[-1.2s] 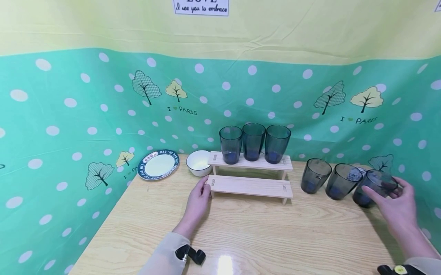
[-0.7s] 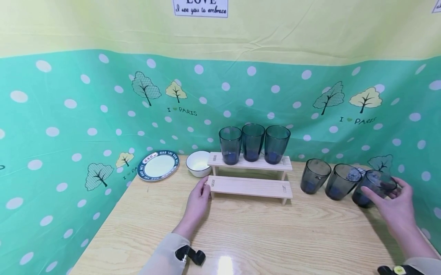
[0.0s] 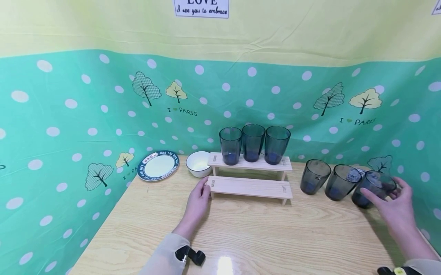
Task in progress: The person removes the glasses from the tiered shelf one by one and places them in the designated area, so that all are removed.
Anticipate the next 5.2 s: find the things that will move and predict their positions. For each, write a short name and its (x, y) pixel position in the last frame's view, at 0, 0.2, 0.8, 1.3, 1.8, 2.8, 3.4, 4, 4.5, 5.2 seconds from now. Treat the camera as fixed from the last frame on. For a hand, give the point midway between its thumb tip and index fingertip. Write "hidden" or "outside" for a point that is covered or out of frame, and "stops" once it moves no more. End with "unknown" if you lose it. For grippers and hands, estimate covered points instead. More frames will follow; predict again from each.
right hand: (384, 182) (388, 181) (397, 171) (374, 158) (343, 148) (290, 135) (280, 134) stops

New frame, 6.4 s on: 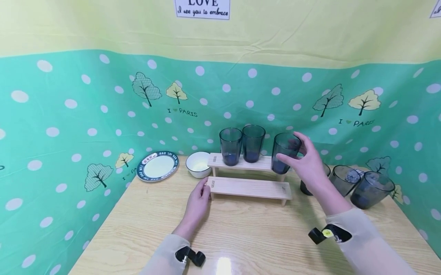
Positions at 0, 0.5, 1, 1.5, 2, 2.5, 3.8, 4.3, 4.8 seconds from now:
dark tinted drinking glass: (285, 154) (292, 161) (302, 171) (314, 182) (320, 191) (320, 197) (319, 202) (318, 202) (317, 206)
right hand: (285, 141) (294, 149) (304, 159) (316, 170) (322, 181) (323, 188) (321, 193) stops

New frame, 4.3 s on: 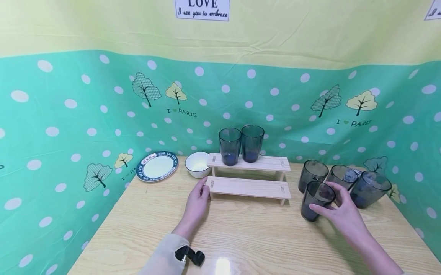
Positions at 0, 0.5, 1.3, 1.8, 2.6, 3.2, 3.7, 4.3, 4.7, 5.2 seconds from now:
dark tinted drinking glass: (252, 144) (252, 144) (252, 144) (252, 144) (252, 144) (252, 144) (252, 144) (253, 144) (258, 147) (264, 150)
right hand: (319, 193) (320, 195) (317, 164) (287, 149) (259, 135) (251, 132) (250, 132) (251, 133) (255, 135) (263, 138)

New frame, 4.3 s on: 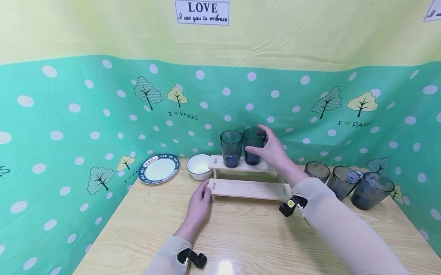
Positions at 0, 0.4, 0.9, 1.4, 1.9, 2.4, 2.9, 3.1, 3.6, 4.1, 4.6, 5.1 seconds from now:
dark tinted drinking glass: (254, 146) (259, 148) (265, 151) (276, 157) (294, 165) (319, 171) (354, 176) (367, 181) (377, 196) (369, 205) (357, 206) (353, 206)
right hand: (251, 134) (256, 137) (263, 139) (275, 145) (293, 154) (320, 159) (358, 165) (371, 169) (384, 184) (374, 193) (362, 195) (358, 198)

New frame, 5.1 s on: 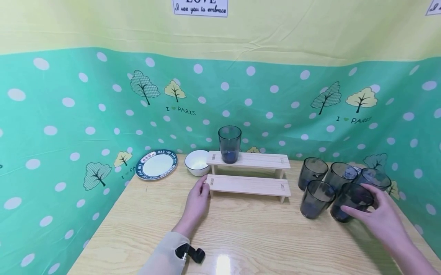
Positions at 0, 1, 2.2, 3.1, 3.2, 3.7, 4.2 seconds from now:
right hand: (356, 195) (354, 194) (324, 156) (259, 141) (256, 139) (241, 135) (232, 135)

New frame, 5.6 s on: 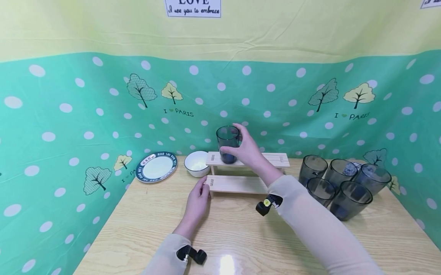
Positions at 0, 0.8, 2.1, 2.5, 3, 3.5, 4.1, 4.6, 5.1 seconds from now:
dark tinted drinking glass: (229, 144) (228, 145) (257, 150) (278, 151) (308, 150) (342, 153) (383, 158) (406, 172) (410, 187)
right hand: (225, 135) (225, 136) (255, 140) (277, 140) (309, 138) (345, 143) (390, 149) (416, 157) (425, 175)

